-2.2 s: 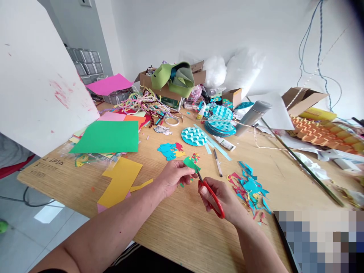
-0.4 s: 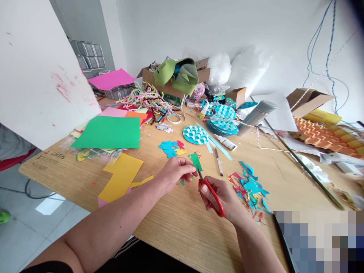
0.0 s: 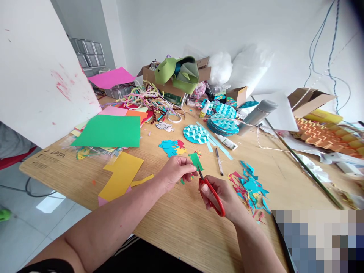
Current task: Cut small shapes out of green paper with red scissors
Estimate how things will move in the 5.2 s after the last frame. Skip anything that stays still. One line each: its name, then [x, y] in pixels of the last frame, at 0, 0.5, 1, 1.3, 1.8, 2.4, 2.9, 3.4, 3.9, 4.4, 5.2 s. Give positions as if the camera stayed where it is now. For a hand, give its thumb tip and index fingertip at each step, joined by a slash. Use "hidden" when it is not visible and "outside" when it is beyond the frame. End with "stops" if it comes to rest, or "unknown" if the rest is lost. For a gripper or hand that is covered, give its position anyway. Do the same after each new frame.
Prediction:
small piece of green paper: [196, 162] [198, 161] [200, 162] [200, 161] [203, 162] [205, 164] [206, 166] [206, 169] [206, 172] [206, 174] [202, 175]

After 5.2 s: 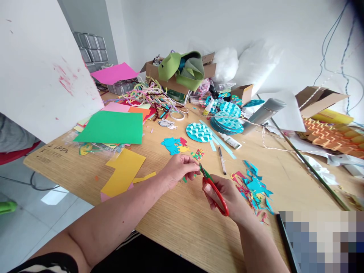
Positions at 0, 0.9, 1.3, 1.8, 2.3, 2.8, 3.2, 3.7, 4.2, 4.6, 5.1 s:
red-handled scissors: [212, 189] [212, 189] [211, 189] [212, 188] [216, 184] [228, 182] [225, 182] [227, 179] [213, 187] [209, 186] [209, 187]
left hand: [201, 167]/[199, 169] [203, 170]/[200, 171] [202, 171]/[199, 169] [202, 168]/[200, 167] [203, 166]/[199, 166] [204, 173]/[201, 175] [204, 187]/[203, 187] [209, 181]/[205, 180] [203, 168]/[199, 168] stops
right hand: [199, 188]/[208, 194] [198, 188]/[211, 194] [198, 186]/[210, 193] [198, 185]/[208, 191] [202, 181]/[213, 189] [214, 176]/[217, 194] [205, 183]/[211, 182] [207, 176]/[213, 177] [205, 179]/[201, 190] [197, 180]/[199, 193] [198, 179]/[197, 192]

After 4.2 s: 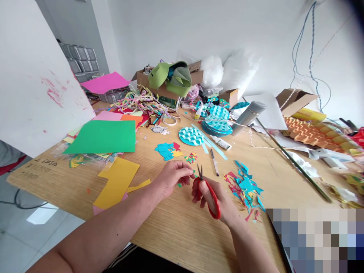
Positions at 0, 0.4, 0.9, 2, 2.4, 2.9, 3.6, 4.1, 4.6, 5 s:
red-handled scissors: [205, 190] [202, 189] [202, 190] [203, 190] [203, 192] [218, 180] [208, 182] [209, 182] [210, 181] [215, 181]
left hand: [195, 172]/[192, 172] [195, 172]/[192, 172] [196, 172]/[193, 172] [197, 171]/[193, 172] [196, 172]/[193, 172] [192, 179]/[191, 180] [177, 180]/[179, 182] [184, 176]/[184, 176] [186, 176]/[188, 177] [190, 177]/[190, 175]
right hand: [198, 182]/[195, 194] [190, 184]/[193, 197] [191, 183]/[191, 197] [190, 184]/[194, 197] [189, 187]/[196, 198] [208, 173]/[211, 189] [210, 180]/[206, 178] [210, 180]/[206, 180] [211, 179]/[209, 180] [204, 179]/[207, 180]

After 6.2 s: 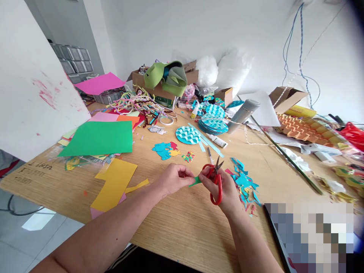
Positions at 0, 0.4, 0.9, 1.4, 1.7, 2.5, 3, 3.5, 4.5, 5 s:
red-handled scissors: [215, 179] [211, 179] [213, 179] [201, 189] stops
small piece of green paper: [195, 181] [195, 171] [190, 177] [186, 161] [190, 167] [188, 177] stops
left hand: [199, 181]/[195, 181] [196, 176]/[192, 176] [197, 180]/[193, 179] [190, 164]/[185, 164] [194, 168]/[190, 170] [194, 170]/[192, 173] stops
right hand: [197, 176]/[203, 176] [193, 181]/[200, 178] [197, 175]/[201, 179] [187, 185]/[194, 198] [188, 183]/[195, 196] [189, 184]/[195, 197] [190, 182]/[195, 196] [188, 184]/[196, 197] stops

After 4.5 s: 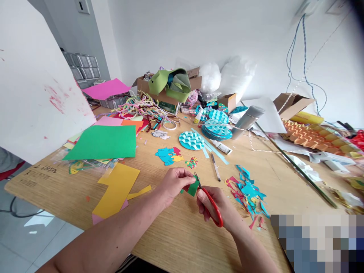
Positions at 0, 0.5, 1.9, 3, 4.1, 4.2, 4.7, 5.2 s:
small piece of green paper: [193, 187] [193, 187] [190, 185] [188, 184] [192, 184] [193, 183] [195, 181] [194, 180]

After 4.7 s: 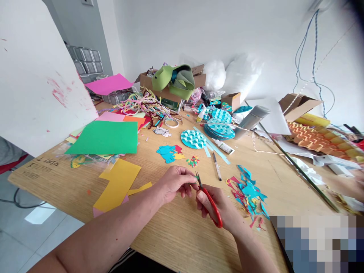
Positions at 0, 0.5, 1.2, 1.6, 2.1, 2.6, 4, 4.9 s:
small piece of green paper: [196, 180] [195, 178] [187, 173] [188, 171] [189, 170] [189, 170] [194, 169] [196, 170]

